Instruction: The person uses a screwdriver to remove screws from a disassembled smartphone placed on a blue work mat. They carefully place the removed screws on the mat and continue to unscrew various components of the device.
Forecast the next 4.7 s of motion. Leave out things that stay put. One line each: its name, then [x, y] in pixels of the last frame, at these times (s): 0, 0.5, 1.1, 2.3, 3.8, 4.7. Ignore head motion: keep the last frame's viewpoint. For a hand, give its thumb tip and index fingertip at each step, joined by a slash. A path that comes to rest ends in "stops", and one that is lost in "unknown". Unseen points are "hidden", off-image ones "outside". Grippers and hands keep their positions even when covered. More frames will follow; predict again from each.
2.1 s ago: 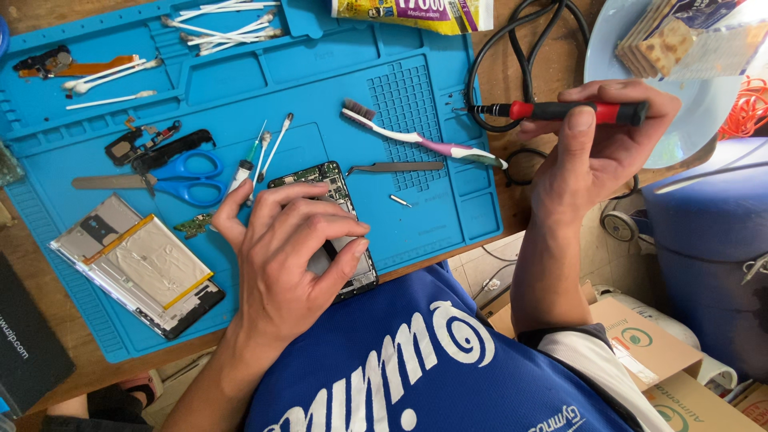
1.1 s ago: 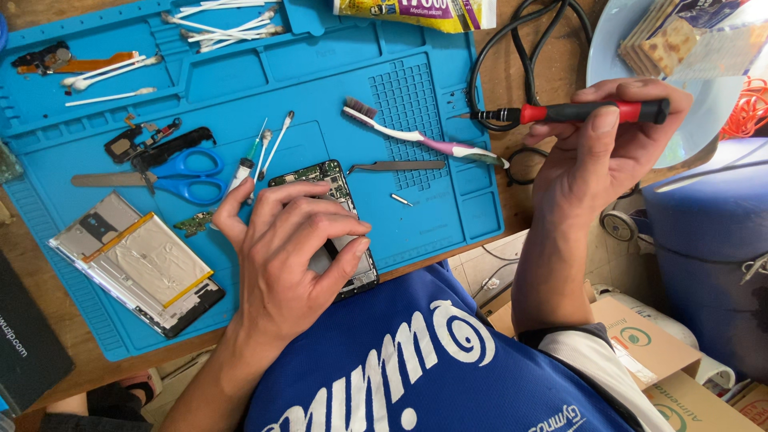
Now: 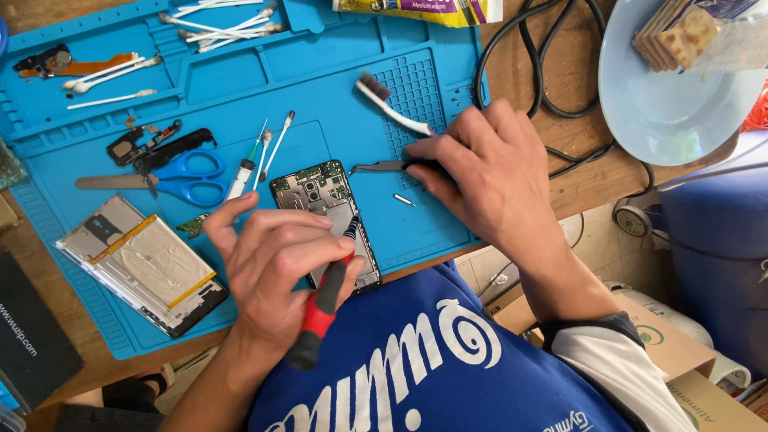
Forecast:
red and black screwdriver: [328, 292] [304, 284] [315, 279] [316, 278] [303, 288] [290, 291]
black curved tweezers: [398, 166] [513, 118] [519, 103] [499, 100] [437, 205] [368, 241]
left hand: [361, 251]/[348, 247] [356, 255]/[347, 248] [364, 251]/[358, 249] [365, 247]/[359, 247] [350, 262]/[346, 257] [342, 277]/[339, 257]
right hand: [407, 162]/[417, 143] [520, 124]/[522, 117] [521, 98]/[525, 97] [513, 84]/[515, 95] [465, 200]/[459, 188] [390, 228]/[387, 215]

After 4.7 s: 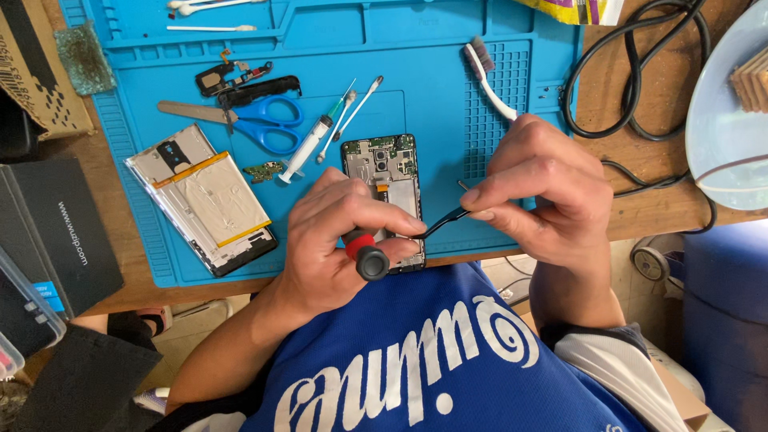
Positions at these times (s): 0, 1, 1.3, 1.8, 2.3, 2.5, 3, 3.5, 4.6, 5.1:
red and black screwdriver: [362, 250] [434, 280] [582, 253] [566, 257] [565, 257] [564, 256] [557, 256] [579, 197] [559, 99] [568, 92]
black curved tweezers: [455, 216] [482, 125] stops
left hand: [418, 247]/[415, 227] [417, 266]/[417, 248] [404, 249]/[398, 239] [406, 250]/[401, 238] [405, 248]/[400, 238] [406, 248]/[401, 238] [408, 246]/[404, 236] [360, 215]/[351, 216] [413, 209]/[396, 159] [406, 210]/[392, 162]
right hand: [475, 208]/[472, 195] [468, 324]/[452, 286] [722, 305]/[666, 241] [692, 291]/[641, 240] [692, 291]/[644, 241] [687, 295]/[644, 242] [667, 324]/[627, 222] [655, 253]/[663, 188] [590, 129]/[634, 107] [577, 144]/[634, 127]

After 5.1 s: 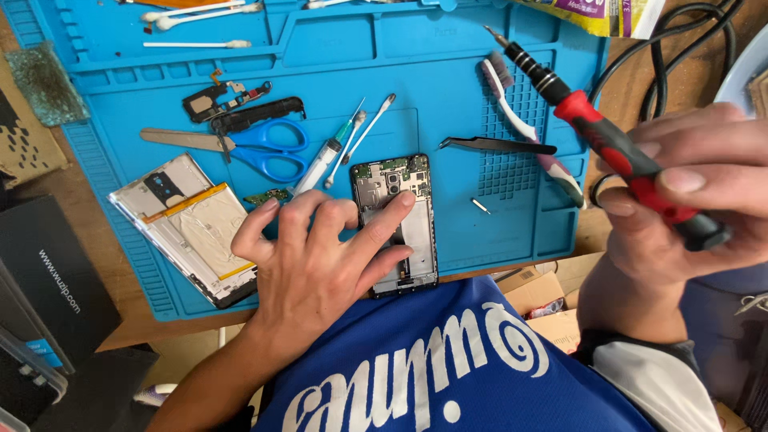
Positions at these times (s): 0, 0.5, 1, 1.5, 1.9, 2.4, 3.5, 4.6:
red and black screwdriver: [604, 136] [537, 171] [482, 180] [474, 180] [461, 190] [428, 224] [442, 245] [437, 215]
left hand: [418, 241]/[404, 194] [408, 241]/[396, 196] [410, 235]/[395, 192] [408, 230]/[394, 197] [404, 228]/[392, 198] [402, 234]/[394, 202] [400, 249]/[400, 221] [394, 248]/[396, 218]
right hand: [610, 192]/[675, 183] [543, 196]/[575, 146] [489, 200]/[549, 176] [474, 200]/[530, 169] [476, 210]/[509, 188] [451, 244]/[461, 229] [444, 274]/[473, 254] [443, 216]/[440, 176]

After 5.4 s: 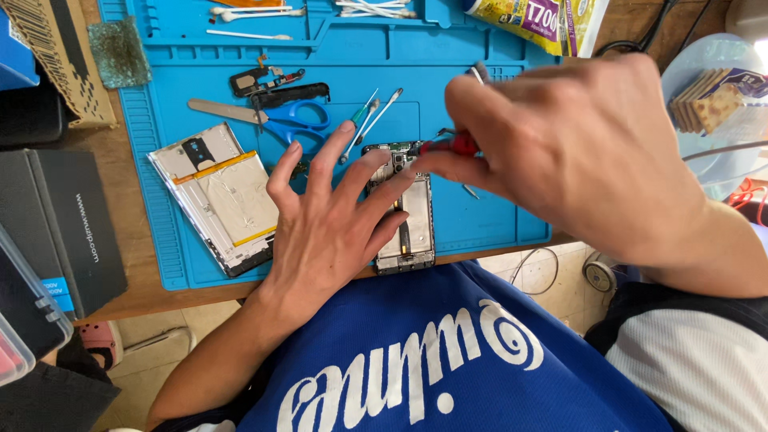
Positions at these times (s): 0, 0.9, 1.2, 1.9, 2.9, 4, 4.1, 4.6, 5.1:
red and black screwdriver: [454, 145] [459, 130] [463, 136] [455, 139] [540, 220] [461, 260] [458, 253] [441, 243] [448, 243]
black curved tweezers: [472, 129] [472, 129] [472, 129] [472, 129] [472, 129] [516, 158] hidden hidden hidden
left hand: [403, 205]/[408, 171] [405, 207]/[410, 172] [405, 205]/[412, 172] [404, 205]/[411, 172] [437, 212]/[408, 157] [480, 221]/[448, 224] [475, 221]/[441, 225] [464, 221]/[435, 228] [465, 217]/[438, 225]
right hand: [420, 165]/[499, 129] [437, 143]/[467, 90] [425, 150]/[499, 121] [461, 142]/[468, 109] [517, 235]/[560, 215] [529, 155]/[535, 146] [577, 146]/[588, 142] [578, 158]/[588, 163] [589, 169]/[602, 174]

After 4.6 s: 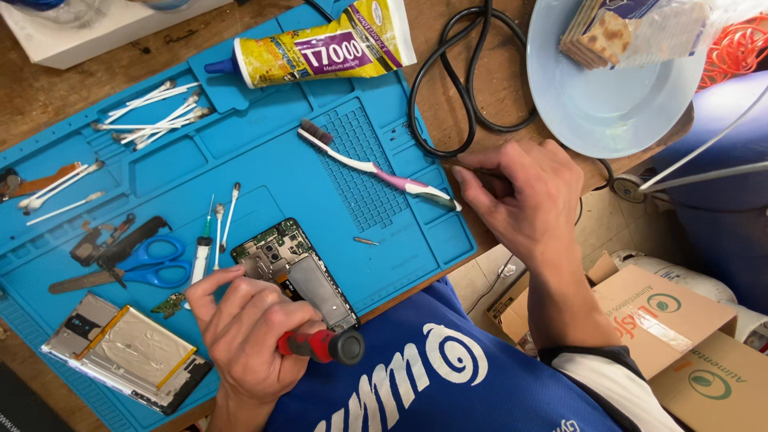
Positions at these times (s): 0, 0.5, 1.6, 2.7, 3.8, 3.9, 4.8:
red and black screwdriver: [310, 344] [317, 342] [326, 336] [276, 316] [244, 339] [240, 346] [402, 319]
black curved tweezers: hidden hidden [438, 132] [405, 246] [347, 210] [342, 210] [327, 196]
left hand: [320, 318]/[313, 318] [319, 314]/[314, 315] [334, 317]/[309, 318] [289, 323]/[297, 302] [272, 349]/[285, 334] [259, 359]/[275, 349] [270, 366]/[267, 355]
right hand: [459, 163]/[469, 166] [485, 163]/[496, 167] [442, 131]/[449, 127] [421, 249]/[425, 231] [343, 207]/[346, 195] [337, 215]/[340, 194] [436, 336]/[455, 305]

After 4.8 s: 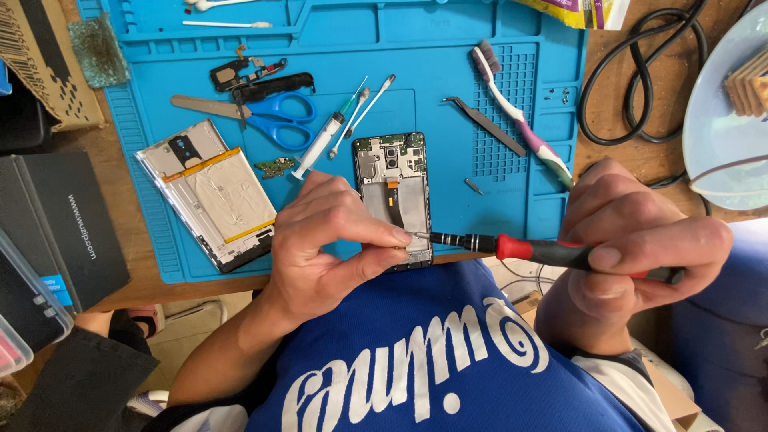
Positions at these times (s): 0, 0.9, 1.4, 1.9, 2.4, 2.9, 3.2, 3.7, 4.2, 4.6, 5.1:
red and black screwdriver: [552, 253] [539, 276] [530, 273] [527, 277] [517, 266] [536, 276] [532, 276] [517, 267] [521, 247] [523, 182] [477, 166]
left hand: [405, 249]/[400, 240] [394, 262]/[406, 255] [403, 259]/[407, 254] [401, 252]/[403, 253] [400, 244]/[385, 253] [401, 259]/[394, 258] [404, 258]/[395, 259] [398, 243]/[386, 256] [385, 224]/[364, 219] [346, 182]/[355, 177] [361, 187]/[354, 180]
right hand: [600, 275]/[620, 255] [578, 304]/[585, 276] [568, 298]/[578, 271] [557, 305]/[570, 277] [542, 295]/[558, 258] [572, 301]/[580, 274] [565, 304]/[574, 276] [512, 297]/[539, 273] [526, 268]/[561, 236] [538, 211]/[583, 187] [486, 184]/[535, 121]

